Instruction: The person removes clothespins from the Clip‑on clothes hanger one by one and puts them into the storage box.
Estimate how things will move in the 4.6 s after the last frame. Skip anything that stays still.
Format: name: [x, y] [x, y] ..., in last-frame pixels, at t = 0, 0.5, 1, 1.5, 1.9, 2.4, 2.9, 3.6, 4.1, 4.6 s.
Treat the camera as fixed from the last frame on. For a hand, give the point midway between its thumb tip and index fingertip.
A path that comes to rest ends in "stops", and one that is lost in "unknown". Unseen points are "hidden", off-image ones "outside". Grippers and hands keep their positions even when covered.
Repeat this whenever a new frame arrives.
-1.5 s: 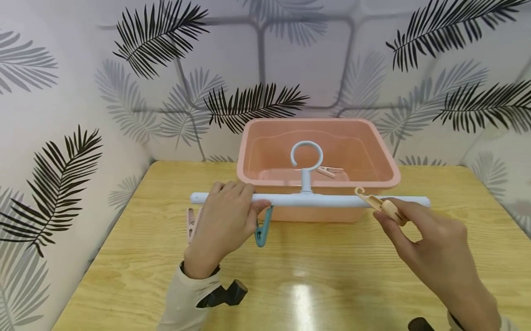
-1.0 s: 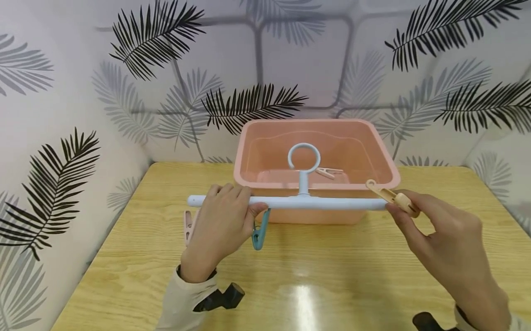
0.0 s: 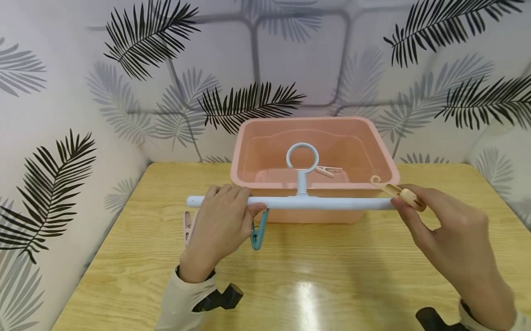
cream clothespin: [402, 194] [395, 174] [395, 169] [390, 164] [391, 159] [390, 154] [391, 149] [379, 137] [365, 138] [352, 140]
right hand: [389, 196] [385, 179] [385, 173] [378, 167] [383, 168] [380, 165] [383, 161] [376, 151] [364, 149] [351, 149]

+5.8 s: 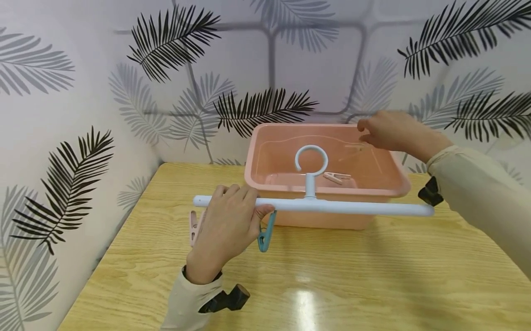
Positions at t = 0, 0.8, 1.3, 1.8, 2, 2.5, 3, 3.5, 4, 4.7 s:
pale blue clothes hanger: [310, 203] [314, 205] [316, 205] [316, 205] [316, 204] [319, 204] [318, 203] [319, 204] [328, 195] [326, 198]
dark teal clothespin: [265, 235] [269, 237] [270, 237] [270, 237] [271, 237] [273, 237] [271, 237] [272, 238] [281, 223] [276, 220]
pale pink clothespin: [195, 228] [199, 229] [200, 228] [200, 228] [200, 229] [202, 229] [202, 229] [203, 230] [212, 217] [215, 221]
left hand: [262, 207] [266, 208] [268, 207] [268, 207] [267, 208] [271, 205] [272, 201] [273, 207] [278, 221] [283, 219]
right hand: [355, 141] [377, 163] [368, 184] [364, 196] [363, 202] [368, 204] [374, 214] [375, 214] [383, 209] [381, 211]

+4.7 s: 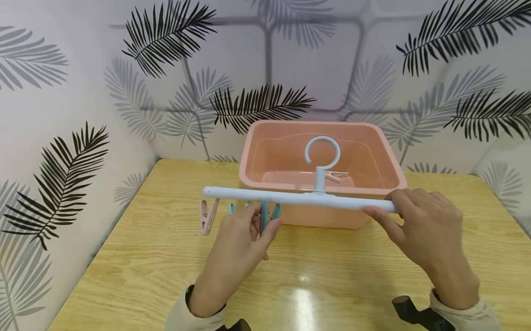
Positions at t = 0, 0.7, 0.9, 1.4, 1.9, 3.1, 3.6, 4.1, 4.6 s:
pale blue clothes hanger: [319, 197] [317, 197] [313, 198] [316, 201] [323, 197] [334, 200] [339, 202] [347, 202] [349, 205]
dark teal clothespin: [269, 218] [268, 217] [268, 217] [265, 229] [260, 234] [229, 144] [236, 135] [235, 141] [244, 143]
light turquoise clothespin: [236, 211] [237, 214] [233, 214] [230, 219] [236, 215] [245, 229] [250, 232] [253, 236] [254, 241]
pale pink clothespin: [207, 218] [204, 211] [201, 212] [199, 222] [203, 217] [210, 225] [215, 227] [216, 231] [214, 236]
left hand: [276, 217] [270, 214] [268, 214] [267, 227] [266, 230] [237, 151] [242, 143] [243, 148] [251, 151]
right hand: [375, 210] [372, 214] [370, 216] [372, 213] [379, 211] [391, 212] [397, 213] [406, 213] [409, 215]

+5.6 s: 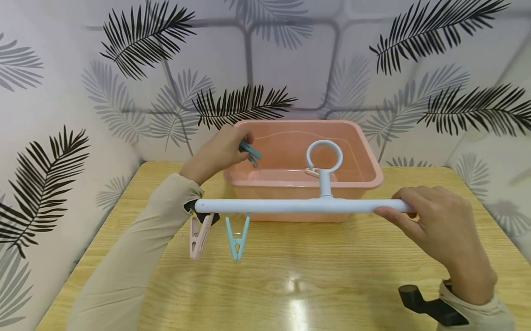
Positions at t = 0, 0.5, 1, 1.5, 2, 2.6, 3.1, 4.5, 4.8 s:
pale blue clothes hanger: [326, 202] [326, 202] [319, 204] [318, 199] [312, 198] stops
light turquoise clothespin: [237, 240] [236, 241] [232, 243] [229, 237] [226, 230] [237, 233] [221, 226] [217, 232] [218, 235]
pale pink clothespin: [198, 237] [196, 239] [194, 241] [191, 242] [190, 221] [191, 226] [189, 219] [196, 224] [196, 224]
left hand: [253, 151] [246, 150] [229, 151] [216, 190] [231, 234] [245, 232] [232, 228] [226, 232] [226, 235]
right hand: [382, 210] [382, 208] [373, 209] [371, 204] [365, 205] [363, 204] stops

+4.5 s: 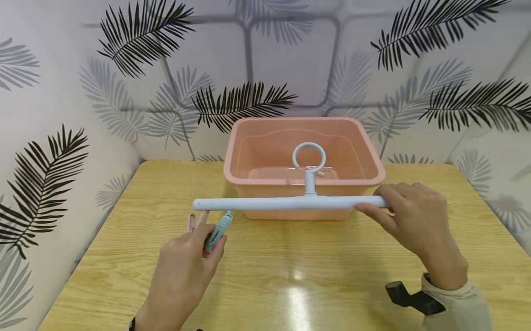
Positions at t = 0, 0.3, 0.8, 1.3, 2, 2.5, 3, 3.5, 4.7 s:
light turquoise clothespin: [218, 232] [219, 234] [217, 237] [217, 237] [216, 228] [213, 222] [221, 203] [221, 191] [219, 158]
left hand: [227, 231] [227, 234] [225, 238] [224, 238] [224, 231] [222, 221] [225, 208] [225, 199] [221, 167]

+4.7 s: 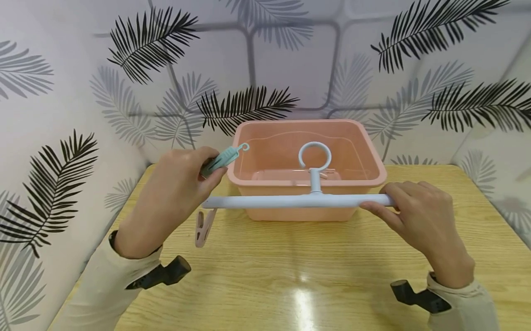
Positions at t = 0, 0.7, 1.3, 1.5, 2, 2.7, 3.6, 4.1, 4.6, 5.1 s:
light turquoise clothespin: [223, 159] [229, 143] [226, 139] [228, 140] [230, 150] hidden hidden hidden hidden hidden
pale pink clothespin: [202, 229] [204, 228] [206, 227] [206, 227] [206, 227] [206, 225] [206, 223] [207, 225] [204, 222] [195, 218]
left hand: [225, 168] [229, 154] [230, 147] [231, 147] [236, 155] [237, 158] [221, 198] [225, 213] [221, 222] [211, 223]
right hand: [368, 204] [370, 204] [372, 203] [373, 203] [376, 202] [380, 202] [381, 200] [379, 200] stops

